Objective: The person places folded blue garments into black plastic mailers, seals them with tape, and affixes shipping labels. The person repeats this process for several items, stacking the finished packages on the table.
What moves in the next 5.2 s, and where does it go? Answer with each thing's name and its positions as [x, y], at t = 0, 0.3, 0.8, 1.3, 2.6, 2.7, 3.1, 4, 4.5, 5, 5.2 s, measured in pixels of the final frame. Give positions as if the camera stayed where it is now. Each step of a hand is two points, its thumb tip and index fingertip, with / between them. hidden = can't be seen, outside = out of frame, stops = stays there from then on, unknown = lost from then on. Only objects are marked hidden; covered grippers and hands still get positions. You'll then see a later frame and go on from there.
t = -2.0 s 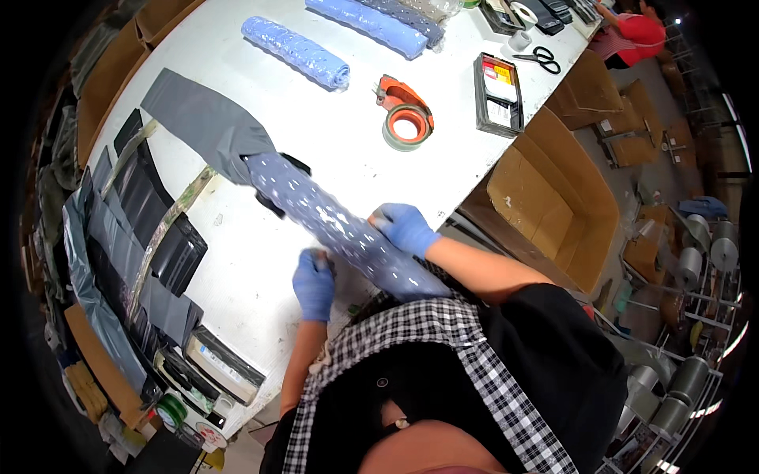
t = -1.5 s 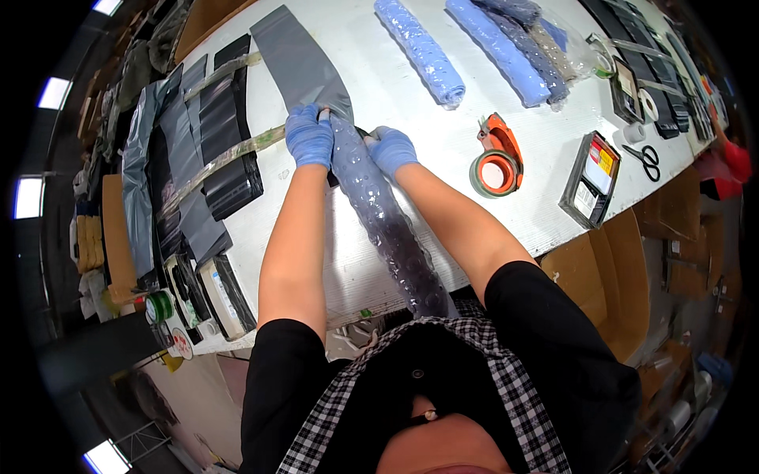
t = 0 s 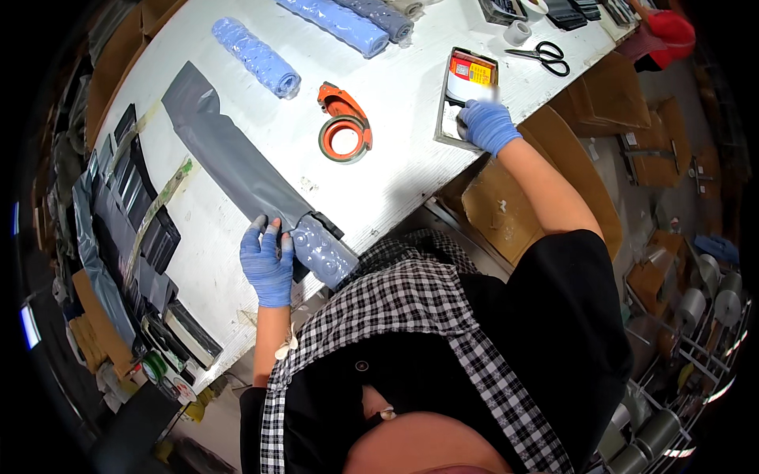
gray plastic mailer: [235, 156] [235, 158] [230, 162] [229, 165] [247, 213] [247, 208] [251, 211] [252, 251] [243, 256] [222, 275] [222, 275]
small white card: [457, 122] [456, 121] [334, 248] hidden hidden hidden hidden hidden hidden hidden hidden
left hand: [284, 236]/[275, 220] [287, 234]/[279, 224] [284, 222]/[278, 219] [285, 225]/[279, 220] [292, 294]/[293, 293] [293, 293]/[293, 291] [278, 304]/[272, 289] [271, 296]/[274, 293] [293, 292]/[257, 283] [201, 331]/[193, 327] [214, 332]/[200, 322]
right hand: [462, 125]/[469, 122] [464, 123]/[467, 118] [350, 236]/[348, 220] [303, 243]/[293, 219] [314, 279]/[308, 270] [291, 293]/[286, 286] [440, 275]/[443, 268] [300, 271]/[306, 253] [307, 272]/[297, 240] [301, 257]/[294, 225] [293, 257]/[283, 229]

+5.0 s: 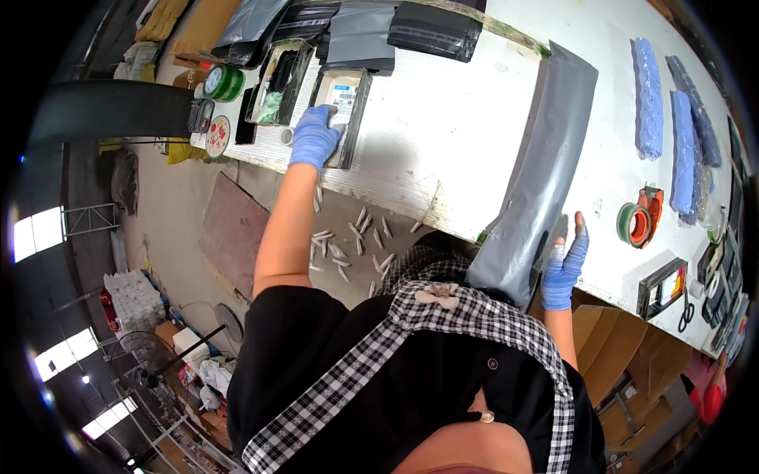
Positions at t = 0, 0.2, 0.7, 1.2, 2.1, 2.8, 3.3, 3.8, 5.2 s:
white shipping label: [342, 107] [343, 103] [339, 101] [489, 172] [536, 205] [531, 205] [502, 228] [414, 211] [534, 150]
orange tape dispenser: [640, 218] [640, 218] [640, 218] [640, 218] [640, 218] [640, 218] [640, 218] [640, 218] [613, 256]
left hand: [340, 125]/[337, 111] [339, 139]/[339, 116] [342, 130]/[336, 122] [476, 218]/[476, 202] [491, 230]/[490, 228] [483, 238]/[484, 232] [491, 239]/[491, 237] [384, 219]/[380, 221] [390, 224]/[379, 206]
right hand: [560, 239]/[580, 218] [560, 231]/[577, 210] [562, 234]/[577, 213] [480, 203]/[478, 190] [527, 229]/[522, 221] [524, 230]/[520, 224] [506, 246]/[537, 216] [633, 227]/[627, 220] [600, 252]/[611, 235]

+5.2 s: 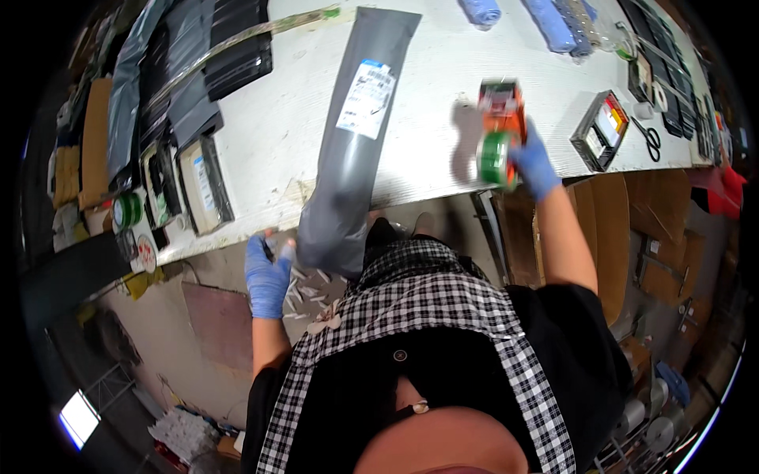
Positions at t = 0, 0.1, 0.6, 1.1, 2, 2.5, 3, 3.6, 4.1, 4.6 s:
gray plastic mailer: [353, 145] [359, 140] [352, 161] [365, 146] [305, 143] [301, 153] [287, 118] outside hidden hidden
white shipping label: [366, 98] [371, 97] [366, 99] [389, 97] [335, 103] [305, 108] [279, 104] hidden hidden hidden
orange tape dispenser: [500, 133] [461, 202] [418, 245] [415, 231] [313, 238] [385, 240] [428, 102] [451, 92] stops
left hand: [286, 244]/[273, 235] [307, 239]/[298, 229] [280, 222]/[288, 220] [367, 243]/[339, 218] [315, 243]/[288, 232] [310, 259]/[310, 236] [313, 214]/[256, 183] [284, 59]/[267, 50] [399, 107]/[411, 81] [318, 186]/[312, 174]
right hand: [497, 140]/[503, 118] [475, 209]/[463, 168] [427, 257]/[422, 225] [430, 244]/[427, 217] [345, 254]/[315, 220] [403, 251]/[394, 236] [427, 120]/[451, 78] outside [488, 92]/[489, 78] [455, 111]/[460, 58]

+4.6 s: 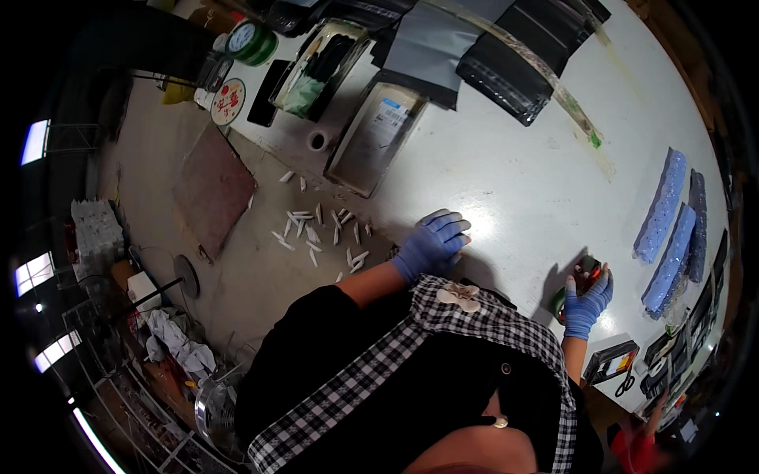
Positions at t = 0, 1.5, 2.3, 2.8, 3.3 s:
blue-gray rolled mat: [697, 223] [697, 223] [691, 238] [584, 177] [622, 284]
black plastic mailer: [531, 50] [531, 50] [531, 50] [534, 47] [714, 217]
left hand: [461, 250]/[469, 239] [445, 242]/[452, 228] [485, 129]/[496, 106] [490, 63]/[489, 57] unknown
right hand: [570, 281]/[609, 264] [658, 286]/[674, 289] [673, 272]/[675, 265] [567, 241]/[599, 223] [576, 334]/[599, 305]

